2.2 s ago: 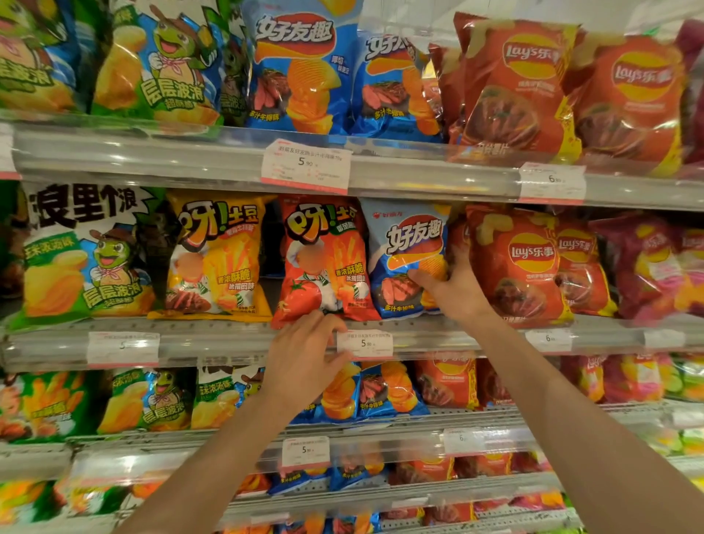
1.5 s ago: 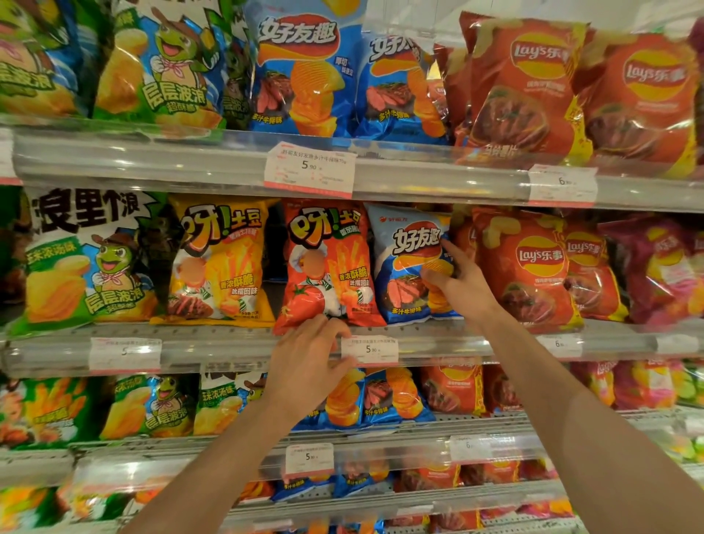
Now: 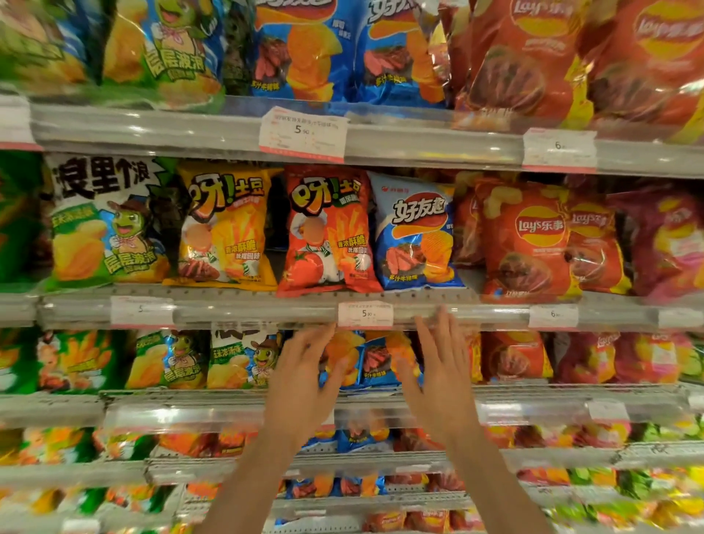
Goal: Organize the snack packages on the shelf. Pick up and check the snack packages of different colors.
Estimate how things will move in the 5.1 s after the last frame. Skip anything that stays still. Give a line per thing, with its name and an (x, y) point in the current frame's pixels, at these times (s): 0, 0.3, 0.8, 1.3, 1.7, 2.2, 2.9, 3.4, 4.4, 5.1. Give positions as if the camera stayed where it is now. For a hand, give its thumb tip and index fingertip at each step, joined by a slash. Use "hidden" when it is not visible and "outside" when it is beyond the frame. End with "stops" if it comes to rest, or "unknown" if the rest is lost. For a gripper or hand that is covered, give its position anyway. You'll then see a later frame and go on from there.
red tomato potato-stick bag: (328, 231) (328, 231) (328, 231) (331, 236) (330, 233) (337, 239) (299, 315) outside outside outside
left hand: (346, 356)/(334, 323) (342, 386)/(327, 350) (315, 259)/(301, 231) (318, 246)/(307, 213) (301, 231)/(294, 203) (305, 239)/(282, 214) (266, 334)/(242, 302) outside outside outside
right hand: (399, 355)/(418, 318) (416, 383)/(426, 345) (408, 272)/(415, 266) (360, 247)/(380, 232) (363, 223)/(373, 221) (367, 236)/(362, 232) (337, 332)/(332, 317) outside outside outside

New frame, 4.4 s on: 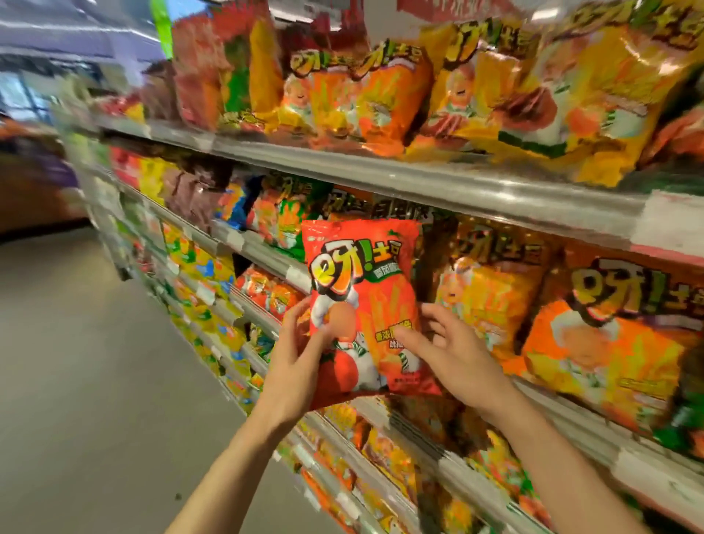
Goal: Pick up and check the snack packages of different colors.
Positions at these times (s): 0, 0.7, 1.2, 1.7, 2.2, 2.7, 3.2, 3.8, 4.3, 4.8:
red tomato potato-stick bag: (365, 312) (200, 242) (200, 208) (224, 207) (244, 213) (246, 215) (254, 207) (261, 200) (257, 200) (264, 203)
blue chip bag: (236, 200) (236, 200) (236, 200) (236, 200) (241, 197) (236, 195) (197, 184) (186, 188) (192, 190) (190, 196)
left hand: (331, 324)/(323, 299) (183, 249)/(186, 235) (188, 214)/(193, 206) (204, 204)/(213, 193) (219, 204)/(225, 191) (215, 198)/(219, 187) (178, 181)/(181, 173) (166, 188)/(169, 181) (171, 190)/(176, 183) (162, 193)/(169, 185)
right hand: (398, 332)/(406, 304) (212, 254)/(233, 248) (203, 212)/(219, 209) (215, 204)/(231, 205) (216, 200)/(242, 201) (226, 209)/(226, 205) (228, 191)/(242, 199) (223, 191)/(244, 194) (210, 204)/(237, 195) (181, 186)/(214, 191)

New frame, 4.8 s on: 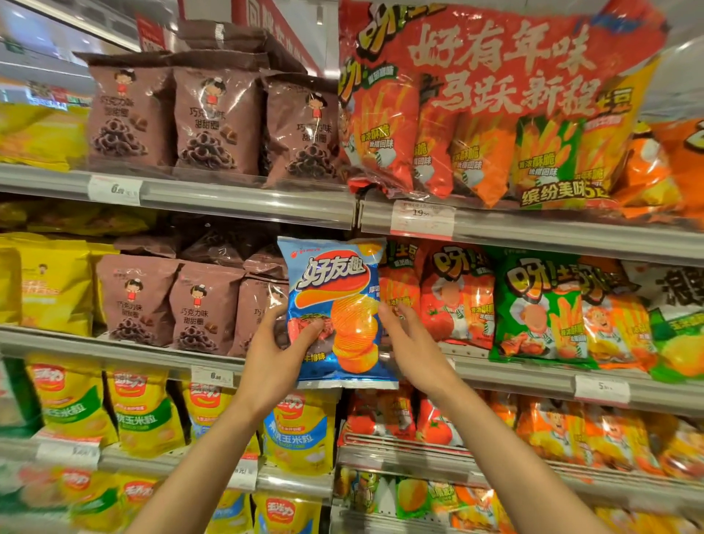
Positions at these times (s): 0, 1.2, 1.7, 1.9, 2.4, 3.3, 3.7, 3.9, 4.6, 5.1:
blue chip bag: (336, 313) outside outside outside outside outside outside outside outside outside
left hand: (319, 325)/(308, 305) outside outside outside outside outside outside outside outside outside
right hand: (380, 305)/(391, 296) outside outside outside outside outside outside outside outside outside

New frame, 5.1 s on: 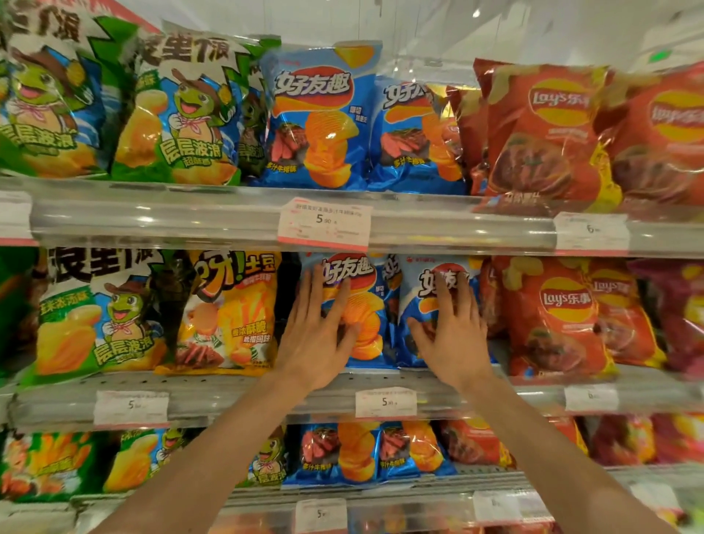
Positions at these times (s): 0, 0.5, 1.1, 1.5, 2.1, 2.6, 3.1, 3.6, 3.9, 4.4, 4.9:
yellow potato-stick bag: (228, 310) (228, 310) (228, 310) (228, 310) (228, 310) (228, 310) (235, 303) (244, 307) (247, 305) (226, 310) (195, 357)
left hand: (357, 323)/(342, 276) (358, 324)/(341, 277) (317, 438)/(305, 401) outside/(208, 482) outside (61, 339)/(38, 299) (73, 326)/(50, 282) (192, 338)/(198, 293) (197, 320)/(189, 278) (164, 302)/(159, 282) (110, 371)/(113, 327)
right hand: (410, 318)/(439, 277) (404, 316)/(436, 279) (409, 433)/(427, 384) outside/(379, 481) (182, 501)/(238, 438) (158, 346)/(170, 314) (161, 326)/(163, 297) (239, 302)/(272, 281) (240, 285)/(278, 270) (220, 281)/(244, 279) (190, 341)/(217, 330)

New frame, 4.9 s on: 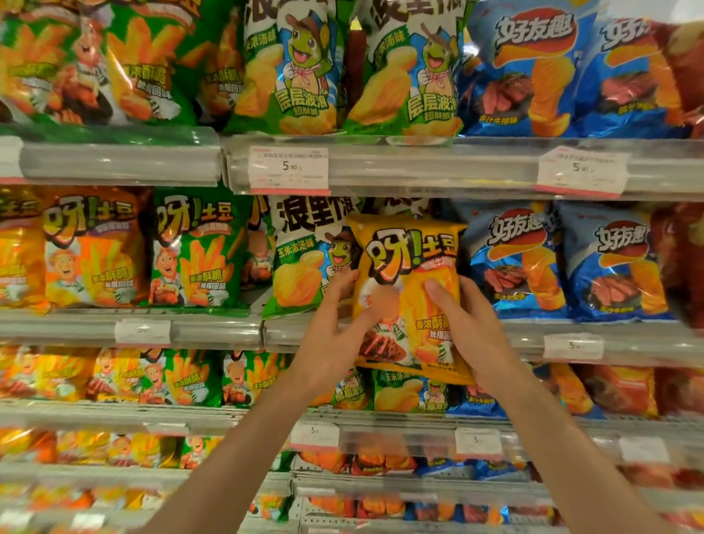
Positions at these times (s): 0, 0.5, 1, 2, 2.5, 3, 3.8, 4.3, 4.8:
yellow potato-stick bag: (409, 297) (194, 368) outside outside outside outside outside outside outside
green and white frog chip bag: hidden outside outside outside outside (6, 244) (6, 265) (34, 272) (34, 276)
left hand: (383, 301)/(362, 268) (132, 385)/(142, 331) outside outside outside outside outside outside outside
right hand: (431, 281)/(432, 274) (220, 352)/(246, 330) outside/(23, 305) outside outside outside outside outside outside

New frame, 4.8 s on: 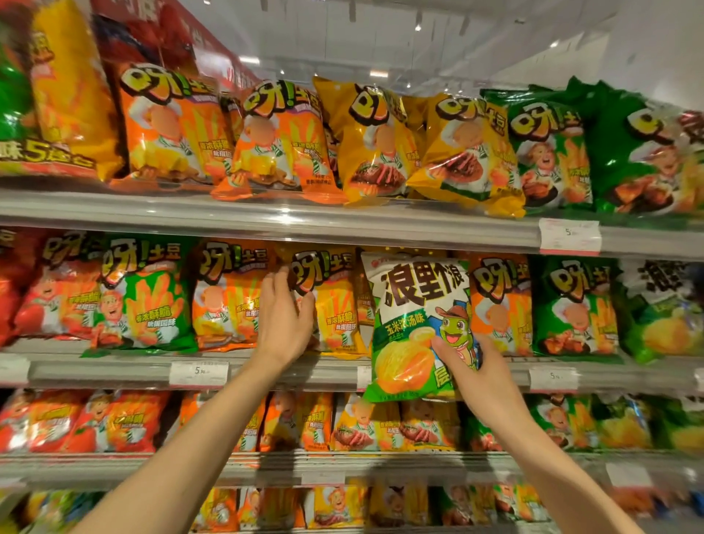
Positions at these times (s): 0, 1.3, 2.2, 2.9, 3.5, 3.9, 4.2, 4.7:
yellow potato-stick bag: (324, 299) (488, 360) hidden hidden hidden hidden hidden hidden
green and white frog chip bag: (419, 326) (618, 473) outside (701, 319) (650, 309) (649, 309) (658, 312) (658, 311)
left hand: (308, 293)/(286, 268) outside/(650, 454) outside outside outside outside outside (696, 310)/(666, 282)
right hand: (439, 335)/(454, 327) outside outside outside outside outside outside outside

